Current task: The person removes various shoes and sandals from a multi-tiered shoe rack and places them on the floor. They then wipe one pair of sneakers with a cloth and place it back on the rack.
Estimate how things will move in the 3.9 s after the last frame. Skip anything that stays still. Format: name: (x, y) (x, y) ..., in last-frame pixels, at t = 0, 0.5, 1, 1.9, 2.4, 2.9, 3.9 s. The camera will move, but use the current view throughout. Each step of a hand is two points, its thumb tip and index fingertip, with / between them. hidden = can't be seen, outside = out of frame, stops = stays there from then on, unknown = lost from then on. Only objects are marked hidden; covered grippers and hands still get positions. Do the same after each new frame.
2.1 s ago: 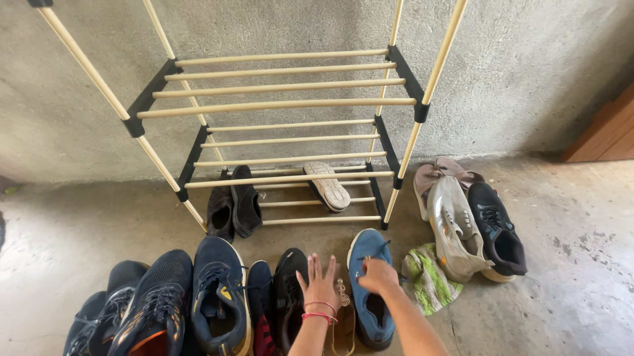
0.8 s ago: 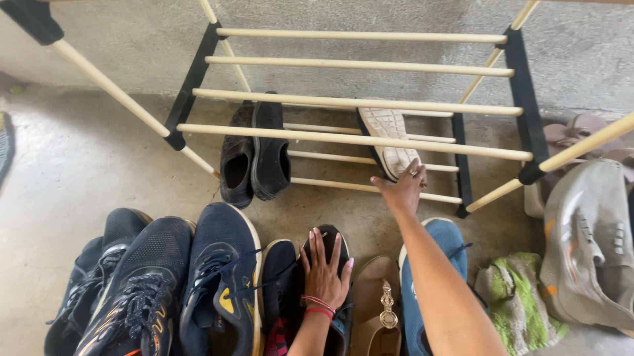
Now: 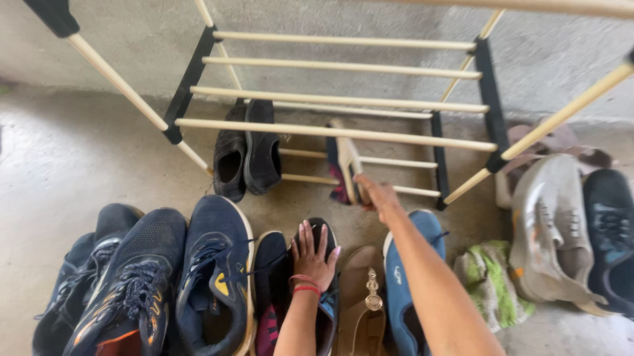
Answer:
navy and pink sneaker: (344, 166) (342, 209) (364, 277) (364, 266) stops
dark slip-on shoe: (230, 156) (230, 156) (230, 156) (230, 156) (230, 156) (231, 153) (254, 170)
dark slip-on shoe: (262, 146) (262, 146) (262, 146) (262, 146) (265, 155) (263, 157) (298, 183)
left hand: (338, 249)/(324, 225) (319, 245)/(303, 219) (333, 285)/(320, 250) (232, 204)/(206, 176) (234, 191)/(217, 175) (244, 196)/(232, 183) (237, 193)/(238, 192)
right hand: (356, 179)/(364, 191) (364, 228)/(352, 240) (384, 301)/(358, 302) (274, 221)/(277, 190) (269, 195)/(300, 176) (264, 194)/(277, 191) (299, 207)/(318, 202)

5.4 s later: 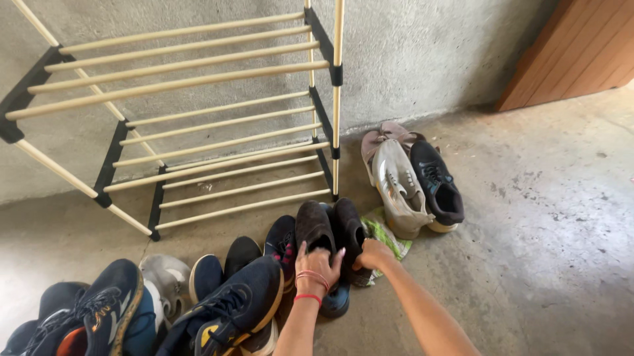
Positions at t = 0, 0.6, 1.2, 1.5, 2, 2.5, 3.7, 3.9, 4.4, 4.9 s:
dark slip-on shoe: (352, 237) (357, 250) stops
light grey sneaker with orange accents: (400, 188) (400, 188) (400, 188) (398, 187) (396, 206) (330, 224) (282, 253) (280, 254) (280, 253) (279, 249)
green and white cloth: (386, 237) (386, 237) (386, 237) (386, 237) (386, 237) (386, 237) (378, 231) (384, 244) (367, 205) (310, 243)
left hand: (341, 251)/(326, 258) (326, 235)/(316, 223) (333, 235)/(320, 222) (329, 236)/(316, 224) (305, 231)/(295, 218) (259, 210)/(253, 202) (290, 249)/(253, 235) (283, 253)/(248, 238) (288, 256)/(248, 239) (290, 269)/(256, 244)
right hand: (354, 268)/(365, 253) (371, 226)/(374, 227) (387, 230)/(403, 207) (393, 234)/(413, 210) (395, 205)/(409, 198) (325, 220)/(327, 208) (372, 242)/(378, 227) (382, 241)/(394, 224) (369, 206)/(380, 202) (282, 257)/(295, 223)

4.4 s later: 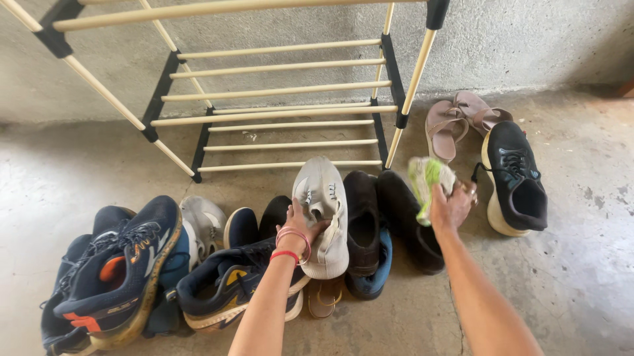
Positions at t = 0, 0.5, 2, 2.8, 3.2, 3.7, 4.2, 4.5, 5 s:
light grey sneaker with orange accents: (322, 218) (322, 214) (317, 211) (257, 169) (267, 189) (259, 178) (255, 173) (259, 173) (272, 177)
green and white cloth: (430, 185) (357, 219) (327, 222) (347, 216) (308, 171) (254, 172) (298, 150) (253, 182) (292, 152)
left hand: (331, 223)/(291, 197) (331, 237)/(299, 204) (300, 183)/(310, 197) (217, 167)/(249, 154) (228, 177)/(271, 168) (198, 179)/(262, 169) (198, 168)/(250, 163) (211, 166)/(249, 163) (226, 169)/(261, 167)
right hand: (432, 186)/(446, 184) (326, 224)/(345, 190) (327, 226)/(336, 201) (356, 187)/(361, 184) (326, 152)/(338, 126) (284, 192)/(249, 166) (323, 154)/(330, 107) (297, 208)/(265, 173) (323, 162)/(312, 116)

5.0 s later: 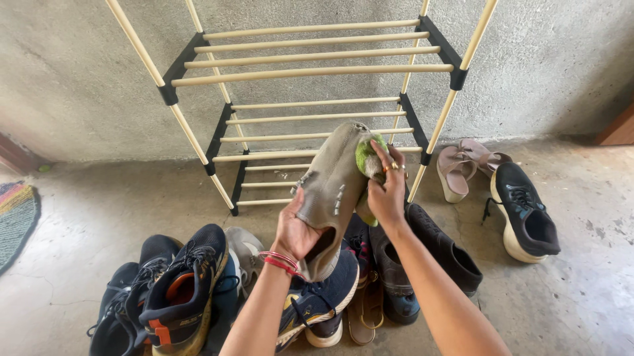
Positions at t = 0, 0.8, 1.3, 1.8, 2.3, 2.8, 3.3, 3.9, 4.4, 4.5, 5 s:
light grey sneaker with orange accents: (331, 195) (310, 210) (336, 208) (305, 211) (304, 189) (264, 181) (272, 175) (275, 216) (269, 213) (284, 207) (283, 219)
green and white cloth: (371, 166) (333, 190) (274, 233) (383, 178) (345, 185) (326, 234) (335, 202) (334, 194) (315, 219) (327, 214) (358, 301)
left hand: (296, 187)/(320, 187) (331, 231)/(333, 220) (341, 232)/(344, 222) (322, 232)/(319, 233) (296, 184)/(306, 175) (249, 174)/(264, 158) (288, 175)/(296, 180) (285, 190)/(304, 190) (267, 184)/(283, 183) (267, 184)/(287, 181) (304, 201)/(305, 215)
right hand: (374, 181)/(370, 144) (355, 205)/(333, 179) (300, 254)/(271, 248) (373, 186)/(362, 172) (351, 192)/(345, 166) (328, 231)/(330, 214) (331, 206)/(334, 188) (320, 216)/(303, 197) (337, 219)/(321, 207) (335, 239)/(313, 229) (353, 216)/(352, 214)

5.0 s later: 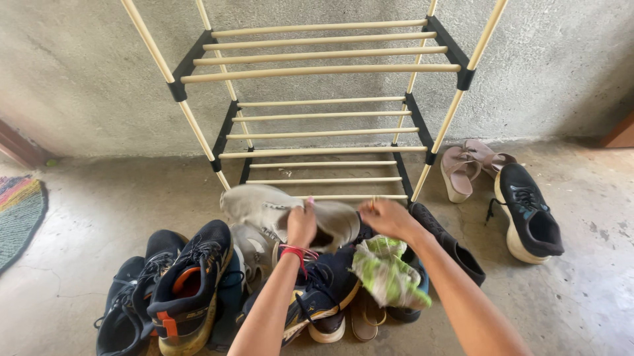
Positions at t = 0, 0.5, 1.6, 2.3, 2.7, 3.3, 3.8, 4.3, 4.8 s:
light grey sneaker with orange accents: (288, 216) (334, 201) (336, 227) (305, 178) (295, 180) (221, 177) (227, 107) (237, 69) (231, 49)
left hand: (309, 198)/(310, 212) (359, 237)/(355, 241) (322, 235)/(306, 231) (284, 202)/(281, 200) (271, 194)/(269, 191) (184, 191)/(182, 191) (187, 114)/(176, 114) (192, 62)/(182, 66) (222, 74)/(207, 48)
right hand: (358, 214)/(357, 212) (337, 221)/(362, 222) (357, 226)/(361, 225) (333, 180)/(338, 183) (321, 175)/(325, 177) (246, 166)/(250, 173) (254, 86)/(253, 92) (263, 55)/(261, 61) (255, 39)/(262, 43)

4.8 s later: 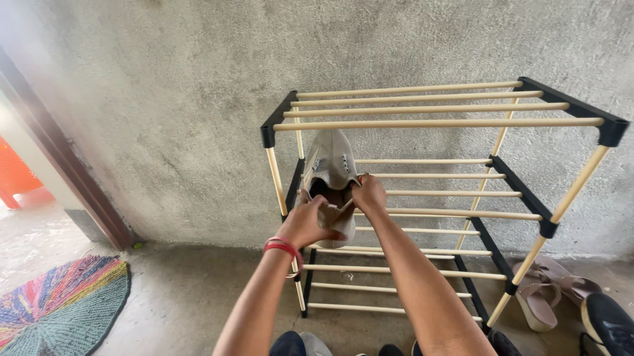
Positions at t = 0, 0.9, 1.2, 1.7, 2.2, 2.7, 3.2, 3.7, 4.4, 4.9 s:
green and white cloth: outside outside outside outside outside outside outside (399, 350) outside outside
left hand: (339, 229)/(325, 203) (317, 213)/(310, 179) (317, 214)/(309, 189) (335, 229)/(317, 200) (394, 315)/(379, 281) outside/(403, 345) outside/(393, 339) (376, 340)/(369, 323) outside outside
right hand: (353, 184)/(356, 185) (326, 217)/(335, 186) (329, 210)/(336, 177) (361, 223)/(368, 199) (433, 298)/(432, 279) outside (453, 347)/(440, 331) (393, 326)/(386, 303) outside outside

